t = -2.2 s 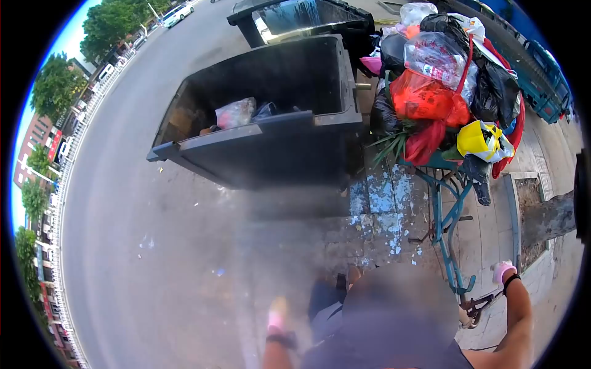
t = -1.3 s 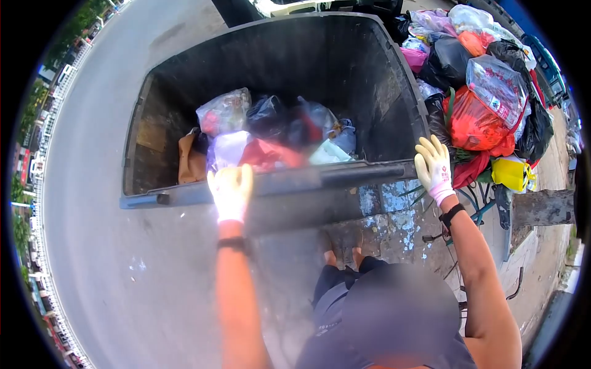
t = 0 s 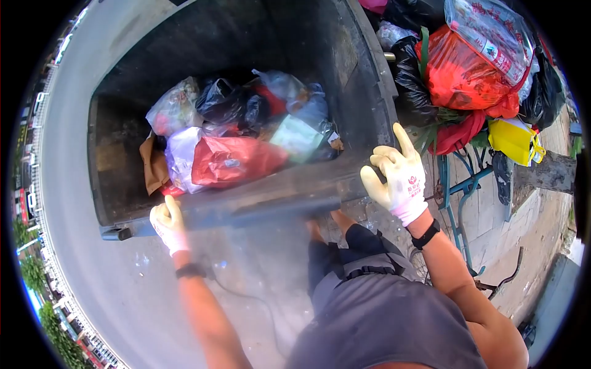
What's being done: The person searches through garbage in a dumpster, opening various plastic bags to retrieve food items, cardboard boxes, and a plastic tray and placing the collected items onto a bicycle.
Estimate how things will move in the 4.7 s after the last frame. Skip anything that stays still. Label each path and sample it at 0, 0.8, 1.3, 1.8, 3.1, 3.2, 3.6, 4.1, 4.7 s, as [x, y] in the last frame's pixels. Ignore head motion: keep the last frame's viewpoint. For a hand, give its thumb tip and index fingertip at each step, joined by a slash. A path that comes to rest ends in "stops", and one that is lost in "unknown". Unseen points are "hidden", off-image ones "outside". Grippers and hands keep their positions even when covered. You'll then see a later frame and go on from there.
large black dumpster: [245, 125] [228, 138] [223, 141] [224, 150] stops
red woven sack: [235, 160] [235, 160] [235, 160] [235, 160] [227, 164] [224, 162] [214, 130] [172, 117] [156, 123]
left hand: [169, 199]/[176, 209] [166, 206]/[172, 213] [164, 208]/[169, 212] [164, 215]/[165, 212] [167, 216]/[168, 208] [166, 217]/[168, 209] [164, 215]/[166, 209] [128, 182]/[137, 176] [118, 137]/[131, 131]
right hand: [368, 170]/[379, 163] [367, 182]/[365, 172] [358, 180]/[360, 172] [212, 158]/[199, 142] [236, 180]/[241, 179] [234, 177]/[240, 176] [209, 140]/[212, 141] [131, 91]/[128, 88] [87, 102]/[85, 96]

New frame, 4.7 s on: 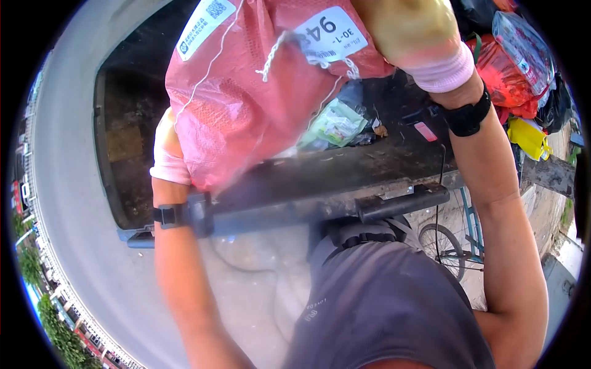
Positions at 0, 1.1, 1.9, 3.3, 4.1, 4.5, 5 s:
red woven sack: [254, 83] [261, 97] [276, 69] [167, 127] [119, 185] [186, 169] [203, 184]
left hand: [179, 98]/[197, 93] [246, 88]/[248, 77] [186, 98]/[182, 87] [98, 181]/[105, 180] [162, 200]/[157, 195] [181, 197]/[184, 200] [183, 207]/[187, 204]
right hand: outside [311, 82]/[302, 34] [277, 20]/[268, 17] [258, 142]/[254, 113] [135, 184]/[149, 179] [274, 111]/[275, 109] [282, 131]/[287, 127]

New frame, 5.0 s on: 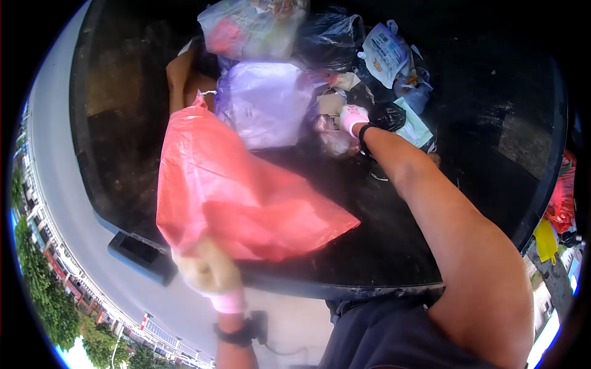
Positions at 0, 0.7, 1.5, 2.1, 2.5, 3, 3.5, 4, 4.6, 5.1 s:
red woven sack: [231, 194] [238, 189] [245, 190] [240, 189] [244, 193] [243, 190] [239, 212] [220, 222] [220, 177] [282, 202]
small grey cardboard box: [330, 104] [387, 144] [383, 132] [368, 158] [434, 177] [414, 168] [365, 134] [281, 178] hidden hidden
clear bag with pinkish contents: [336, 140] [336, 140] [336, 140] [347, 133] [410, 149] [410, 139] hidden hidden [411, 142] [411, 142]
left hand: [200, 242]/[206, 234] [204, 237]/[208, 232] [205, 235]/[206, 219] [206, 235]/[206, 222] [208, 230]/[208, 230] [204, 234]/[206, 225] [205, 242]/[215, 257] [202, 252]/[212, 252] [205, 243]/[212, 241] [210, 249]/[218, 257]
right hand: [336, 118]/[343, 114] [387, 139]/[385, 132] [390, 124]/[384, 120] [370, 157]/[368, 149] [436, 175]/[433, 166] [424, 170]/[422, 161] [386, 145]/[377, 130] [313, 202]/[298, 180] [267, 261]/[256, 216] [477, 334]/[478, 314]

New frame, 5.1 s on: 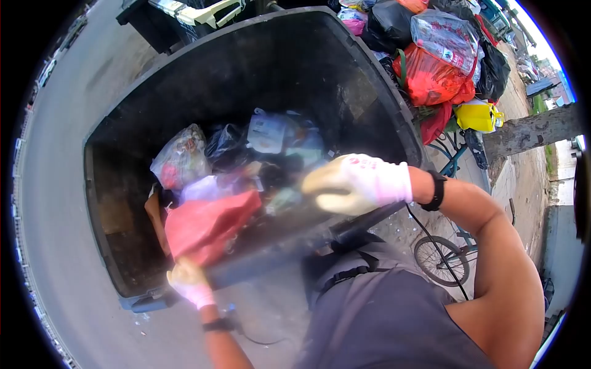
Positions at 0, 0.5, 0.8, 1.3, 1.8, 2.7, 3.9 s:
red woven sack: [208, 226] [228, 212] [301, 178] [307, 185] [306, 183] [311, 181] [316, 174]
long metal tongs: hidden hidden hidden hidden hidden [442, 151] [467, 156]
left hand: [181, 259]/[190, 270] [201, 239]/[211, 256] [279, 210]/[284, 225] [283, 210]/[279, 221] [286, 205]/[281, 222] [291, 204]/[289, 221] [298, 203]/[298, 216]
right hand: [327, 198]/[311, 189] [447, 128]/[442, 123] [442, 125]/[436, 122] [459, 136]/[452, 133] [450, 143]/[448, 139] [438, 130]/[437, 137] [477, 165]/[475, 176]

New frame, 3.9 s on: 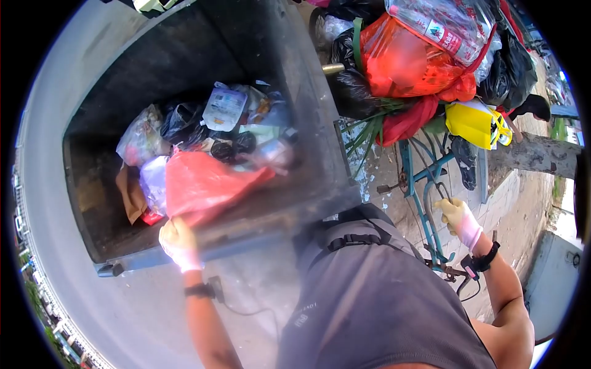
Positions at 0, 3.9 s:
right hand: [441, 199]/[436, 210] [456, 200]/[456, 202]

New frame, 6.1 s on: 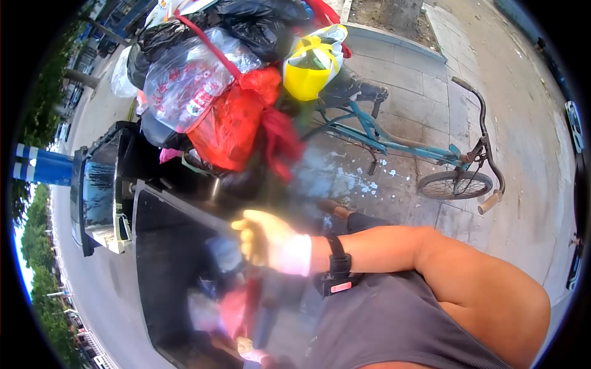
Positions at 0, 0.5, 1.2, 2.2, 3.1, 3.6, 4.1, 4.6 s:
red woven sack: [236, 309] [236, 312] [236, 317] [231, 318] [227, 316] stops
long metal tongs: hidden [233, 203] [347, 203] [226, 270] hidden hidden [249, 238] [251, 242]
right hand: [245, 213]/[237, 227] [197, 221]/[192, 232] [401, 240]/[406, 253] [223, 261]/[224, 263] [256, 252]/[258, 254] [257, 253]/[260, 255] [264, 248]/[262, 250] [261, 250]/[261, 252]

